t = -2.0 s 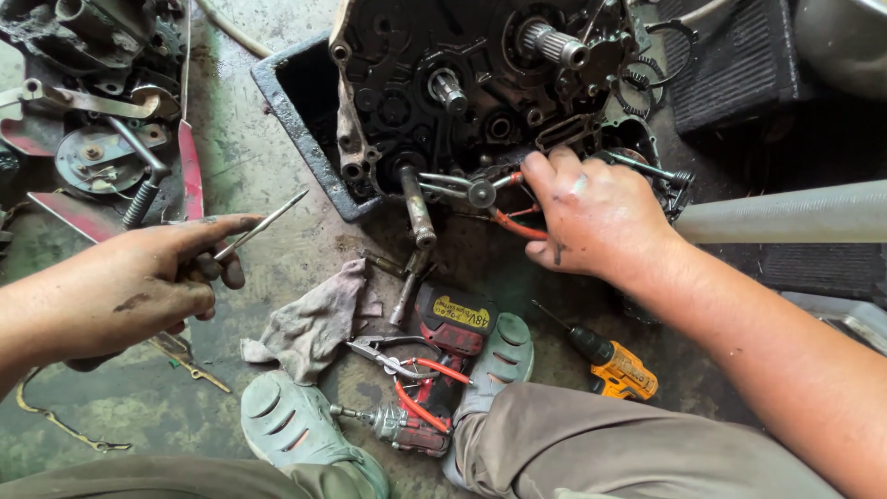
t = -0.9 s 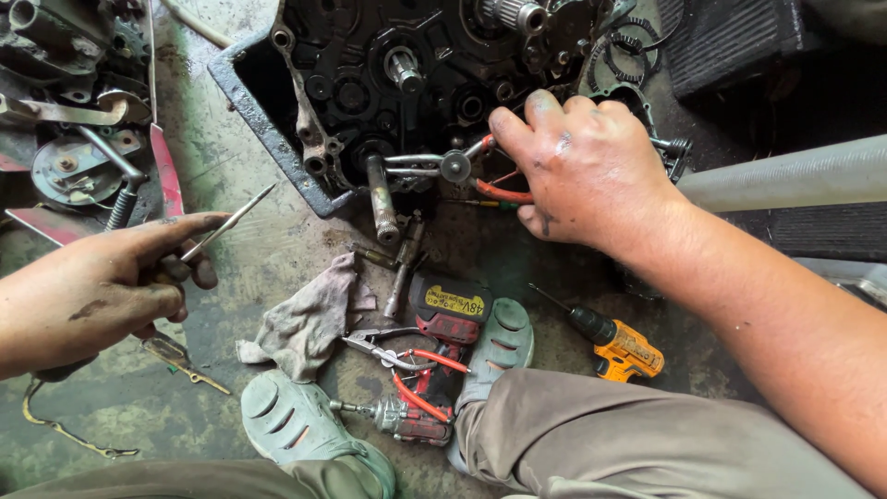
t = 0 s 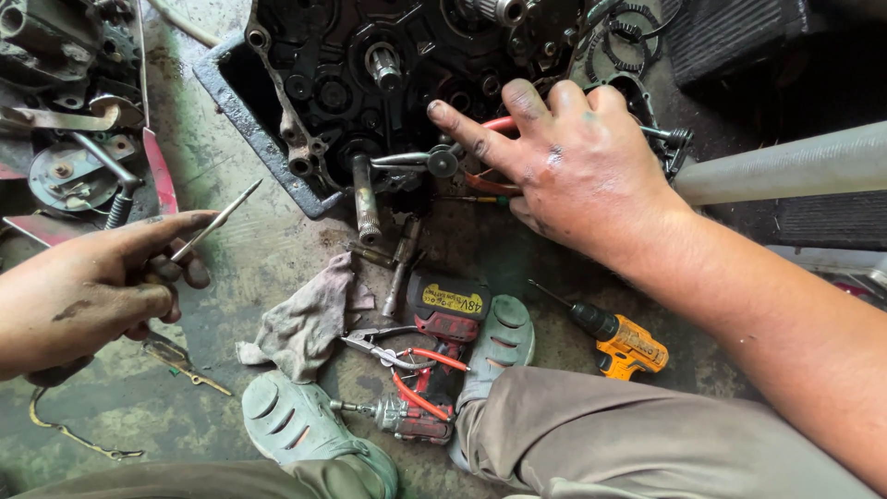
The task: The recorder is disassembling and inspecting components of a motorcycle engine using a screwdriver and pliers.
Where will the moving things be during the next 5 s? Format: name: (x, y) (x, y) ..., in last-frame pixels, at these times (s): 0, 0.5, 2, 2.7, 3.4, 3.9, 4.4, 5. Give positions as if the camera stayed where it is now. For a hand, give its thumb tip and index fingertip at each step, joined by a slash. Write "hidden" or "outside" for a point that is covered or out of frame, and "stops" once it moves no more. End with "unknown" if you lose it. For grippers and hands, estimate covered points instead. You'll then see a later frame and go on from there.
flat screwdriver: (184, 249) (184, 247) (172, 121) (176, 216) (245, 195) (249, 187) (253, 178) (269, 177)
left hand: (175, 303)/(208, 225) (174, 298)/(209, 223) (179, 174)/(207, 94) (115, 280)/(206, 188) (188, 237)/(262, 188) (194, 217)/(252, 193) (193, 209)/(259, 184) (210, 215)/(273, 186)
right hand: (520, 181)/(437, 107) (502, 179)/(446, 138) (504, 202)/(493, 141) (509, 201)/(496, 139) (505, 197)/(490, 137) (509, 189)/(495, 137) (501, 208)/(492, 143) (504, 207)/(493, 138)

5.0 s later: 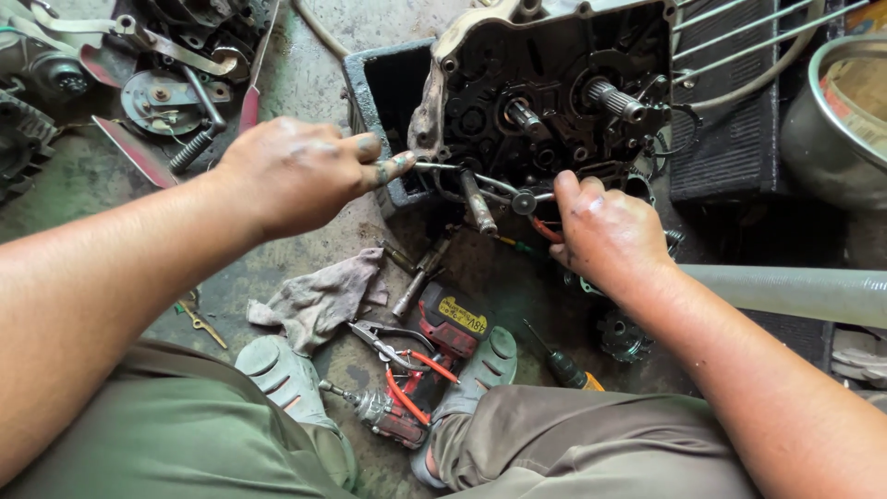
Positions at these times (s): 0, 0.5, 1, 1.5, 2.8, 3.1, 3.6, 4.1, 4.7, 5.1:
flat screwdriver: (402, 165) (402, 168) (447, 172) (391, 148) hidden hidden (420, 159) (410, 151) (397, 143) (398, 152)
red-handled snap ring pliers: (534, 205) (534, 206) (525, 205) (524, 206) (542, 194) (542, 191) (547, 193) (529, 257) (459, 232) (459, 232)
left hand: (345, 177)/(396, 173) (345, 181)/(398, 174) (386, 168)/(455, 171) (324, 151)/(358, 152) (348, 139)/(342, 147) (384, 142)/(359, 134) (386, 138)/(371, 138) (375, 140)/(371, 146) (357, 141)/(371, 139) (362, 150)/(377, 150)
right hand: (558, 252)/(575, 197) (558, 256)/(577, 199) (552, 253)/(571, 195) (548, 257)/(568, 202) (554, 246)/(568, 181) (554, 240)/(566, 180) (554, 249)/(572, 178) (557, 299)/(543, 233) (482, 228)/(496, 216) (449, 193)/(458, 165)

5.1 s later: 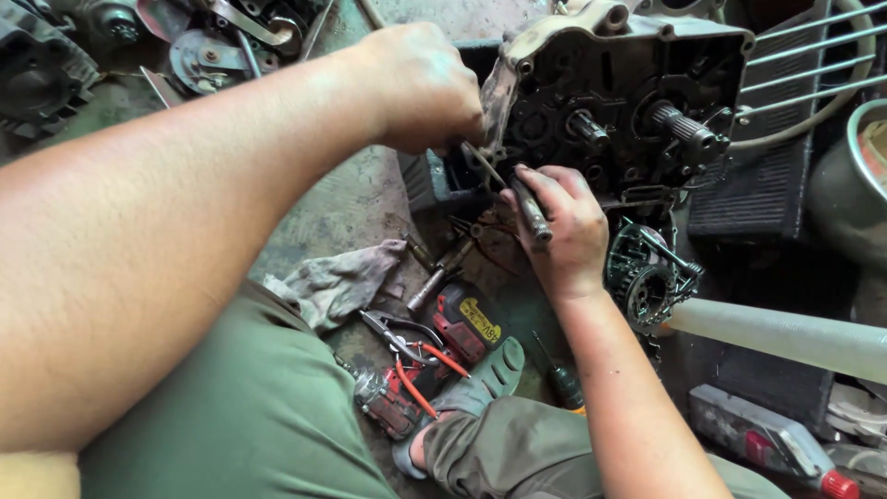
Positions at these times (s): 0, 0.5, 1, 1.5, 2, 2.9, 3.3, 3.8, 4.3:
flat screwdriver: (467, 146) (465, 140) (468, 144) (458, 149) (477, 157) (488, 147) (480, 130) (492, 137) (505, 131)
left hand: (434, 137)/(447, 140) (428, 126)/(434, 114) (438, 119)/(452, 108) (424, 148)/(454, 140) (459, 118)/(468, 105) (456, 129)/(450, 121) (442, 121)/(445, 124) (451, 117)/(448, 121) (469, 84)/(471, 82)
right hand: (507, 193)/(521, 169) (502, 196)/(518, 168) (504, 194)/(520, 169) (505, 194)/(524, 169) (500, 192)/(523, 170) (503, 195)/(537, 168) (509, 196)/(538, 170) (509, 195)/(536, 169) (514, 198)/(545, 162)

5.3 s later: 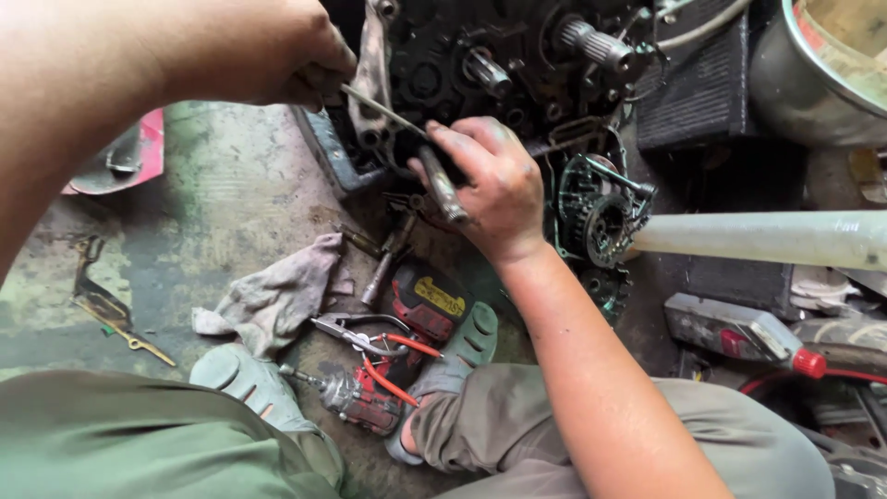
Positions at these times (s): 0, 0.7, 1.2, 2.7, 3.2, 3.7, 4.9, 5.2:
flat screwdriver: (344, 87) (337, 77) (329, 74) (180, 276) (107, 288) (16, 304) outside outside
left hand: (311, 87)/(308, 85) (299, 44)/(293, 51) (321, 46)/(295, 42) (153, 315)/(166, 262) unknown
right hand: (417, 161)/(433, 127) (417, 161)/(429, 128) (424, 156)/(434, 128) (582, 316)/(581, 301) (541, 273)/(546, 264) (517, 262)/(523, 259) (501, 275)/(505, 274) (583, 143)/(592, 139)

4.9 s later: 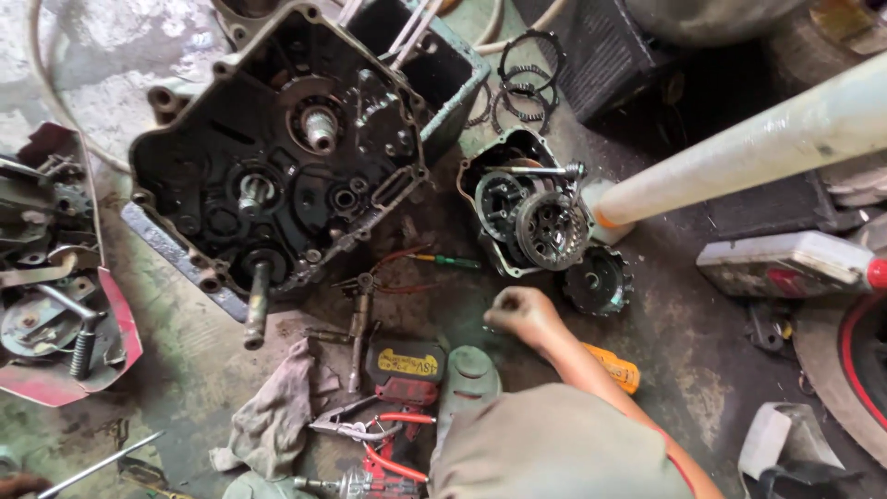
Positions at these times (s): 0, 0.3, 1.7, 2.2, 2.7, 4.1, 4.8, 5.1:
flat screwdriver: (75, 458) (77, 451) (120, 279) (120, 248) hidden (174, 255) (161, 240) (155, 246)
engine crankcase with long studs: (277, 159) (277, 159) (277, 159) (277, 159) (277, 159) (277, 159) (282, 140) (302, 133)
right hand: (492, 314)/(500, 309) (503, 154)/(513, 145) (342, 368)/(338, 359) (425, 392)/(419, 383) (587, 375)/(572, 362) (450, 400)/(428, 353) (451, 27)/outside outside

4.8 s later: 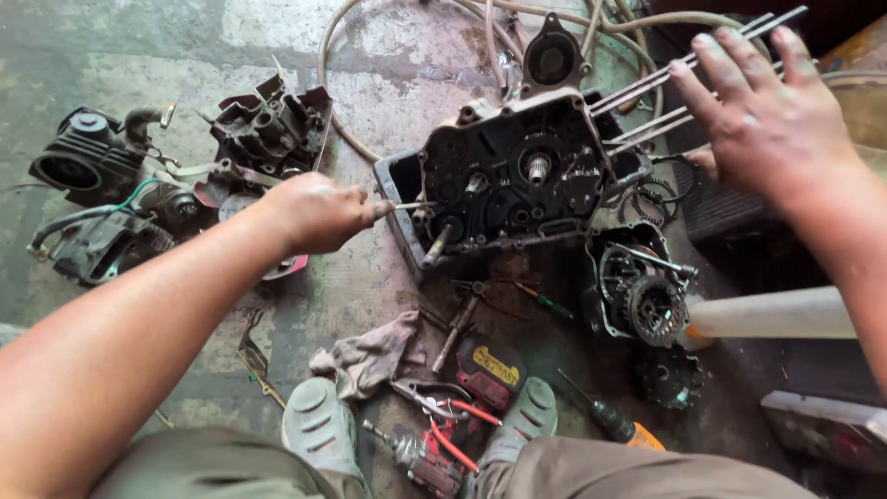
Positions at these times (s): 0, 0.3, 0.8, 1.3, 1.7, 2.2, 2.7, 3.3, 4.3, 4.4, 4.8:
flat screwdriver: (394, 207) (384, 209) (383, 211) (366, 214) (347, 207) (359, 192) (372, 181) (386, 177) (413, 247) (408, 254) (442, 309)
engine crankcase with long studs: (510, 173) (510, 175) (500, 195) (488, 191) (485, 189) (503, 187) (505, 193) (494, 199) (498, 198) (494, 200) (503, 224)
left hand: (352, 222)/(382, 212) (345, 221)/(379, 208) (330, 218)/(381, 209) (362, 233)/(349, 213) (338, 213)/(316, 207) (328, 181)/(324, 182) (355, 174)/(342, 170) (378, 181)/(354, 169) (434, 258)/(423, 281) (435, 256)/(428, 279) (480, 308)/(469, 334)
right hand: (694, 146)/(692, 68) (683, 86)/(713, 82) (669, 105)/(694, 96) (662, 109)/(676, 95) (665, 111)/(687, 97) (668, 115)/(692, 107) (673, 127)/(687, 111) (659, 122)/(674, 109) (674, 98)/(678, 83) (679, 91)/(677, 87) (669, 83)/(667, 92)

